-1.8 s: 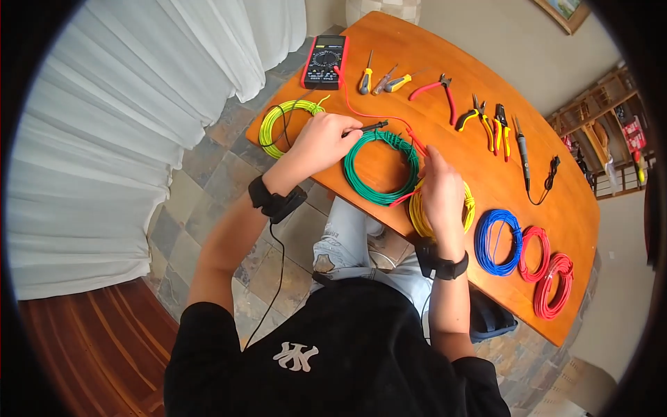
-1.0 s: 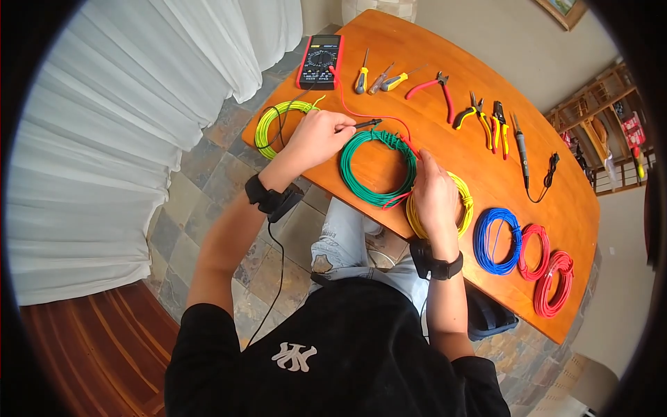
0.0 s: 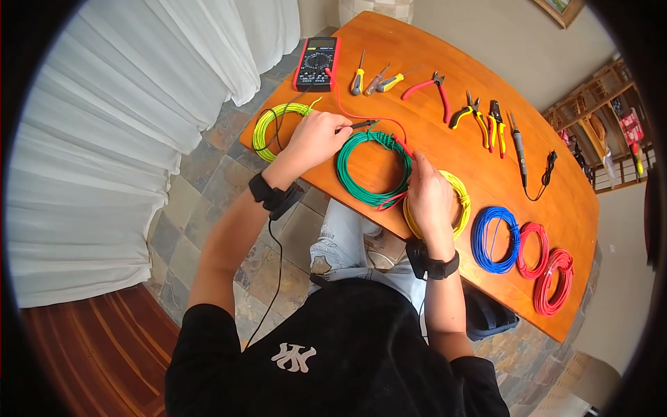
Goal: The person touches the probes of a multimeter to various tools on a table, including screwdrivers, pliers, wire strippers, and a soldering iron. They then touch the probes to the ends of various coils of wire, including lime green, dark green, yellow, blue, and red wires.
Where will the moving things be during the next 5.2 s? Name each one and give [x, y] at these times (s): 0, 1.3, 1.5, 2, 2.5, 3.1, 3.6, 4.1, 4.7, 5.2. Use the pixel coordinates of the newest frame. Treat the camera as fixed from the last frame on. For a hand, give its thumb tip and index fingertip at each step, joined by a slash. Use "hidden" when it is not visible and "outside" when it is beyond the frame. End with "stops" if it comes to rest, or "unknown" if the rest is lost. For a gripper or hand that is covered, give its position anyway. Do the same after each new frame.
black test probe with lead: [355, 126] [404, 190] [404, 186] [404, 185] [403, 186] [404, 187] [404, 186] [430, 202] [465, 223] [512, 235]
red test probe with lead: [407, 151] [470, 229] [465, 228] [474, 229] [469, 220] [469, 221] [469, 221] [470, 221] [529, 259] [509, 260]
left hand: [350, 129]/[347, 120] [397, 198]/[395, 189] [397, 194]/[396, 183] stops
right hand: [417, 165]/[420, 153] [472, 249]/[477, 240] [468, 251]/[472, 241] [472, 249]/[480, 240] [470, 241]/[476, 231] [470, 241]/[476, 231] [470, 242]/[476, 233] [472, 242]/[477, 233] [516, 276]/[527, 265] [496, 278]/[505, 269]

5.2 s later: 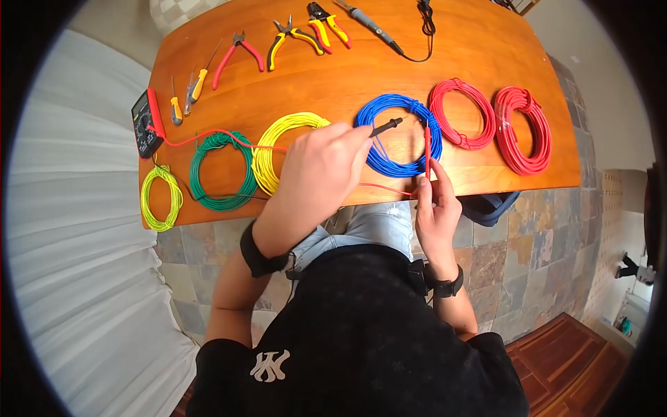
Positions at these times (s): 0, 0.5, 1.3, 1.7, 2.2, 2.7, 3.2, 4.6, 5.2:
black test probe with lead: [379, 129] [395, 99] [392, 99] [391, 101] [392, 102] [458, 74] [457, 82] stops
red test probe with lead: [427, 149] [429, 146] [427, 145] [427, 146] [429, 144] [480, 158] [463, 164] stops
left hand: [369, 146]/[366, 138] [384, 106]/[381, 98] [382, 105]/[379, 96] [381, 106]/[380, 98] [381, 107]/[380, 97] [446, 76]/[444, 67] [448, 85]/[446, 80] stops
right hand: [423, 180]/[431, 161] [427, 178]/[435, 157] [427, 178]/[433, 158] [427, 178]/[433, 156] [429, 177]/[436, 155] [448, 177]/[460, 163] [434, 181]/[447, 168] [426, 190]/[444, 172] [426, 187]/[444, 169]

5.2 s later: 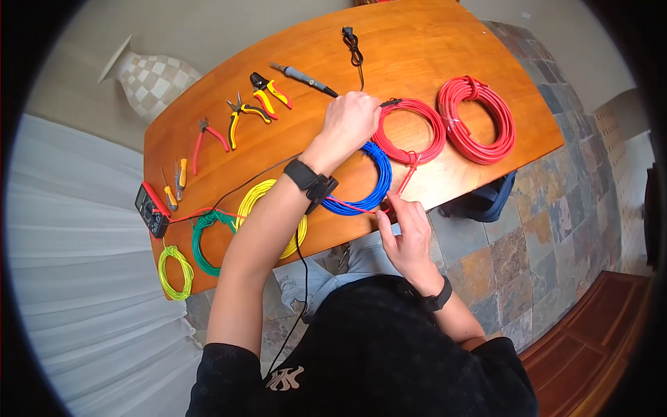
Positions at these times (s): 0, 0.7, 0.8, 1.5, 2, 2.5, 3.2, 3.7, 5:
red and black multimeter: [152, 211] [152, 211] [152, 211] [105, 169] outside [398, 40] stops
black test probe with lead: [384, 104] [143, 318] [159, 335] [144, 343] [83, 230] [345, 31] [355, 70] [310, 47] [456, 130]
red test probe with lead: [406, 180] [90, 174] [106, 185] [270, 22] outside outside outside outside [513, 112]
left hand: [377, 109]/[375, 106] [157, 329]/[147, 319] [175, 346]/[166, 338] [159, 356]/[147, 345] [100, 271]/[87, 244] [322, 62]/[323, 43] [336, 87]/[339, 76] [295, 69]/[296, 58] [442, 135]/[445, 128]
right hand: [381, 215]/[391, 194] [123, 220]/[100, 178] [131, 229]/[112, 186] [87, 177]/[94, 157] outside outside [452, 165]/[448, 156] [502, 1]/outside [516, 114]/[515, 110]

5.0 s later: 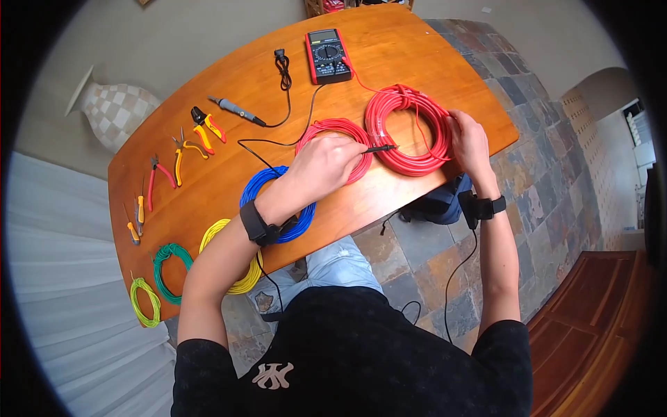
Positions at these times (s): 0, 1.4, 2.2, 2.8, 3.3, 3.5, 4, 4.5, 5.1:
red and black multimeter: [328, 56] [328, 56] [325, 56] outside [32, 181] [69, 232] [113, 242] stops
black test probe with lead: [374, 149] hidden [195, 191] [128, 245] [83, 369] [82, 387] [89, 378] [76, 368] [126, 362]
red test probe with lead: [448, 117] [444, 105] [354, 16] outside [188, 75] [149, 130] [111, 221] [44, 200] [119, 334]
right hand: [451, 118]/[451, 114] [450, 116]/[450, 111] [313, 45]/[337, 30] outside [32, 188]/[25, 180] [72, 235]/[63, 240] [112, 257]/[112, 221] [30, 208]/[31, 199] [136, 352]/[121, 323]

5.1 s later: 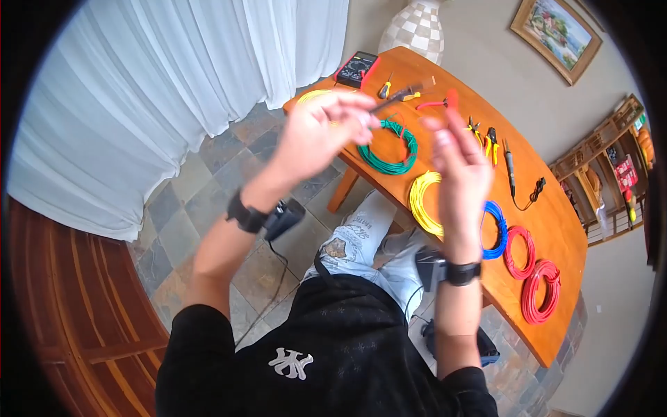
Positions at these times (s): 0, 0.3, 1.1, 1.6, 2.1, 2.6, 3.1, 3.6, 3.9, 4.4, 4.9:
black test probe with lead: [394, 99] [432, 163] [486, 171] [474, 170] [472, 158] [452, 151] [452, 147] [411, 151] [416, 148] [412, 151] [411, 143]
red test probe with lead: [452, 109] [428, 149] [484, 146] [471, 152] [466, 138] [448, 133] [441, 128] [403, 133] [417, 134] [414, 138] [417, 143]
left hand: [362, 116]/[370, 103] [400, 183]/[406, 166] [459, 180]/[455, 178] [450, 179]/[449, 180] [439, 166]/[444, 159] [436, 162]/[436, 152] [419, 145]/[424, 118] [390, 145]/[381, 123] [408, 159]/[412, 143] [401, 151]/[405, 141] [406, 142]/[412, 133]
right hand: [443, 129]/[449, 110] [424, 163]/[415, 159] [479, 167]/[478, 170] [464, 170]/[464, 178] [467, 156]/[462, 158] [440, 151]/[442, 157] [438, 146]/[436, 149] [402, 157]/[408, 155] [408, 154]/[418, 157] [406, 153]/[409, 161] [406, 150]/[408, 154]

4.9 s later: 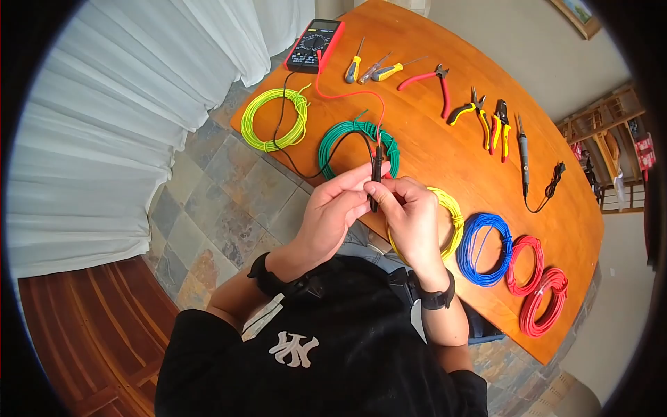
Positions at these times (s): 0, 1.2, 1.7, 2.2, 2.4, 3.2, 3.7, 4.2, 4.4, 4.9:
black test probe with lead: [376, 178] [346, 51] [339, 50] [383, 124] [379, 131] [394, 136] [398, 154] [403, 149] [406, 143] [431, 139]
red test probe with lead: [387, 173] [452, 171] [463, 162] [390, 115] [386, 122] [404, 136] [405, 147] [414, 141] [416, 140] [442, 137]
left hand: [365, 187]/[378, 162] [344, 53]/[344, 58] [340, 53]/[338, 39] [383, 123]/[394, 108] [382, 139]/[394, 124] [393, 143]/[407, 142] [383, 134]/[397, 131] [388, 133]/[401, 129] [386, 135]/[397, 132] [362, 64]/[353, 58]
right hand: [370, 190]/[375, 190] [441, 202]/[440, 190] [465, 185]/[476, 160] [405, 140]/[397, 134] [394, 150]/[387, 145] [395, 160]/[384, 167] [395, 169]/[384, 177] [400, 166]/[388, 175] [405, 161]/[392, 170] [429, 160]/[418, 169]

